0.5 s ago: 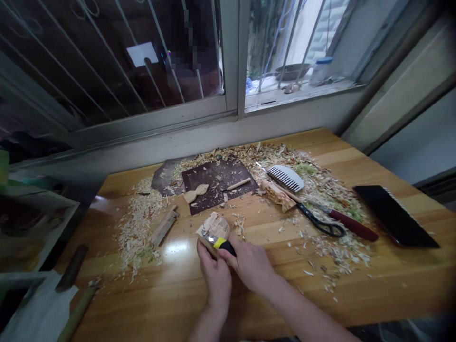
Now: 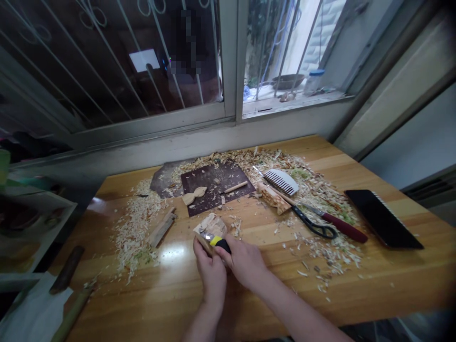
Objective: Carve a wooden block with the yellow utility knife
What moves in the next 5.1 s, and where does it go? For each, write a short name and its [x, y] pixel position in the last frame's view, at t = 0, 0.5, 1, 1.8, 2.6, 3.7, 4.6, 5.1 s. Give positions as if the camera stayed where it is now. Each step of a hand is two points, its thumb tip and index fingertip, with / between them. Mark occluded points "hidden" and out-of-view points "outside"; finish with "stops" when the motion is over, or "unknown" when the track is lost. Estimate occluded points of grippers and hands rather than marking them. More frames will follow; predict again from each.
pale wooden block: [210, 230] [208, 231] [216, 233] [211, 229] [207, 234] [205, 233] [202, 237] [213, 235]
yellow and black utility knife: [220, 243] [224, 243] [224, 248] [225, 244] [231, 228] [222, 231] [217, 236] [222, 250]
left hand: [216, 248]/[202, 233] [217, 244]/[201, 233] [217, 251]/[213, 242] [218, 245]/[212, 236] [214, 244]/[208, 238] [211, 242]/[205, 234] [210, 248]/[206, 243] [214, 254]/[212, 244]
right hand: [220, 245]/[228, 244] [224, 247]/[229, 248] [222, 254]/[227, 254] [222, 251]/[231, 250] [230, 232]/[238, 234] [217, 235]/[227, 231] [212, 241]/[223, 237] [217, 257]/[228, 251]

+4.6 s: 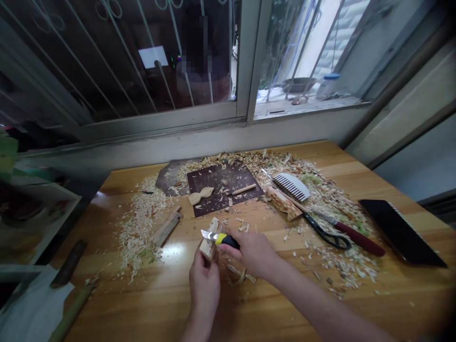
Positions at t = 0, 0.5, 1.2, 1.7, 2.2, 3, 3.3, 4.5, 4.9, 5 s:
pale wooden block: [210, 239] [221, 238] [221, 238] [221, 242] [221, 236] [222, 238] [220, 241] [206, 236] [209, 242] [211, 244]
yellow and black utility knife: [226, 239] [233, 255] [235, 250] [252, 219] [235, 246] [234, 247] [246, 233] [262, 219] [258, 235] [258, 237]
left hand: [219, 251]/[214, 246] [222, 258]/[220, 247] [221, 259]/[216, 243] [222, 257]/[213, 239] [222, 254]/[219, 248] [221, 257]/[214, 243] [220, 258]/[212, 241] [208, 250]/[201, 235] stops
right hand: [222, 245]/[232, 241] [229, 262]/[237, 256] [234, 254]/[243, 250] [245, 224]/[256, 229] [230, 254]/[240, 249] [232, 250]/[242, 245] [244, 238]/[252, 242] [262, 221]/[264, 225] [256, 236]/[257, 244] [257, 239]/[257, 247]

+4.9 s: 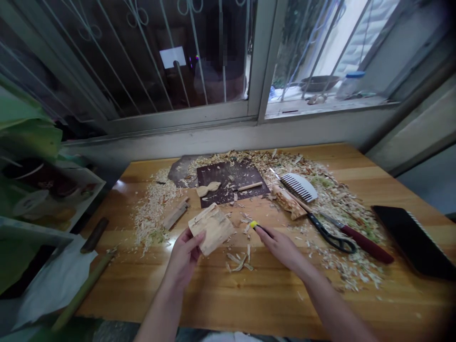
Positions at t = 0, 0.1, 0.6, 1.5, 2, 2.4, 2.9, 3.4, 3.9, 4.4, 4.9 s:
pale wooden block: [212, 228] [213, 230] [220, 232] [217, 236] [221, 232] [221, 231] [223, 230] [224, 229] [224, 241] stops
yellow and black utility knife: [259, 228] [259, 230] [251, 236] [243, 241] [240, 244] [252, 226] [241, 227] [242, 231] [241, 237] [240, 243] [241, 244]
left hand: [204, 233]/[203, 223] [207, 234]/[205, 224] [216, 236]/[212, 229] [214, 239]/[203, 230] [223, 244]/[211, 221] [224, 243]/[211, 221] [228, 241]/[215, 216] [229, 236]/[216, 214] [234, 242]/[222, 222] [233, 246]/[219, 223] [234, 247]/[221, 227]
right hand: [257, 228]/[257, 237] [257, 232]/[257, 240] [250, 239]/[253, 243] [239, 245]/[250, 246] [237, 249]/[247, 247] [249, 232]/[258, 233] [239, 234]/[242, 229] [230, 231]/[232, 225] unknown

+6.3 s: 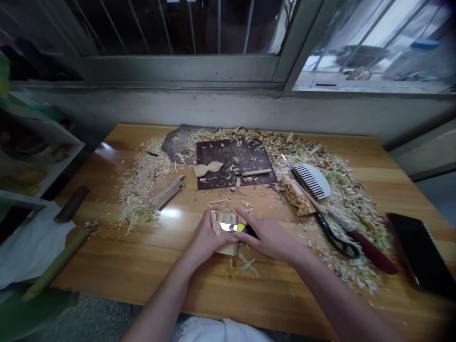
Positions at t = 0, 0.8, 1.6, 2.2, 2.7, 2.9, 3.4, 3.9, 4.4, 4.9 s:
pale wooden block: [224, 232] [224, 233] [225, 234] [226, 237] [227, 241] [227, 243] [226, 241] [226, 245] [226, 243] [228, 247]
yellow and black utility knife: [246, 229] [246, 235] [246, 235] [249, 230] [247, 230] [259, 208] [247, 237] [270, 209] [243, 239] [247, 241]
right hand: [239, 234]/[237, 209] [236, 238]/[237, 216] [235, 239]/[237, 216] [242, 233]/[246, 229] [238, 234]/[247, 232] [250, 214]/[258, 216] [237, 242]/[247, 238] [255, 212]/[265, 216] [234, 241]/[245, 237] [237, 243]/[245, 238]

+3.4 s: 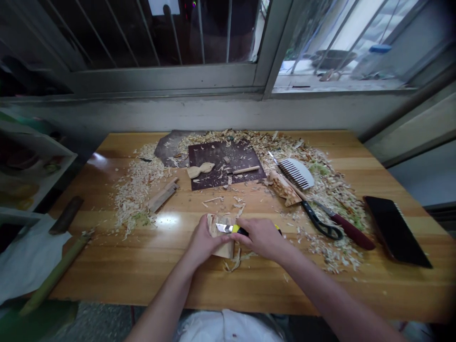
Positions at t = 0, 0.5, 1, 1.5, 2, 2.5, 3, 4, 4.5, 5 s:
pale wooden block: [222, 236] [221, 239] [221, 237] [223, 241] [223, 236] [223, 242] [221, 246] [220, 237] stops
yellow and black utility knife: [241, 230] [259, 202] [237, 232] [240, 233] [238, 230] [240, 238] [257, 212] [263, 236] [257, 234] [253, 227]
left hand: [230, 236]/[219, 219] [231, 238]/[219, 221] [232, 237]/[220, 220] [234, 240]/[220, 222] [233, 239]/[221, 222] [232, 242]/[220, 224] [230, 245]/[219, 228] [230, 234]/[217, 220] stops
right hand: [231, 235]/[241, 231] [246, 205]/[256, 209] [228, 234]/[239, 230] [230, 235]/[239, 231] [233, 227]/[243, 225] [230, 241]/[239, 236] [245, 216]/[255, 218] [255, 225]/[246, 225] [258, 235]/[247, 220] [251, 229]/[246, 207]

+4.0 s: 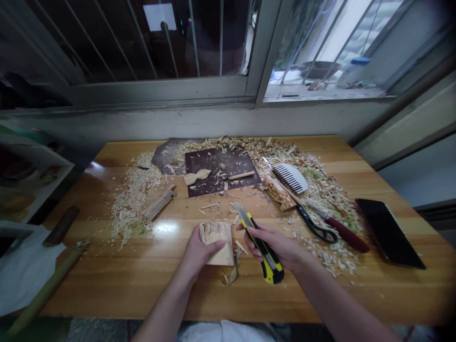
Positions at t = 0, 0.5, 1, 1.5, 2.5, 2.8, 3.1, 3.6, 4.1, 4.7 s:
yellow and black utility knife: [258, 241] [252, 240] [248, 232] [244, 227] [242, 237] [241, 232] [256, 213] [241, 239] [241, 235] [237, 231]
left hand: [226, 240]/[213, 227] [224, 240]/[212, 227] [224, 239]/[213, 226] [224, 237]/[214, 225] [227, 246]/[216, 230] [225, 247]/[220, 231] [222, 256]/[220, 238] [226, 253]/[219, 235] [226, 251]/[221, 233] [220, 249]/[216, 231]
right hand: [250, 230]/[241, 231] [252, 240]/[242, 226] [246, 234]/[242, 212] [246, 236]/[239, 214] [246, 241]/[246, 236] [244, 233]/[244, 229] [256, 219]/[258, 218] [245, 242]/[244, 238] [243, 237]/[243, 233] [242, 233]/[242, 228]

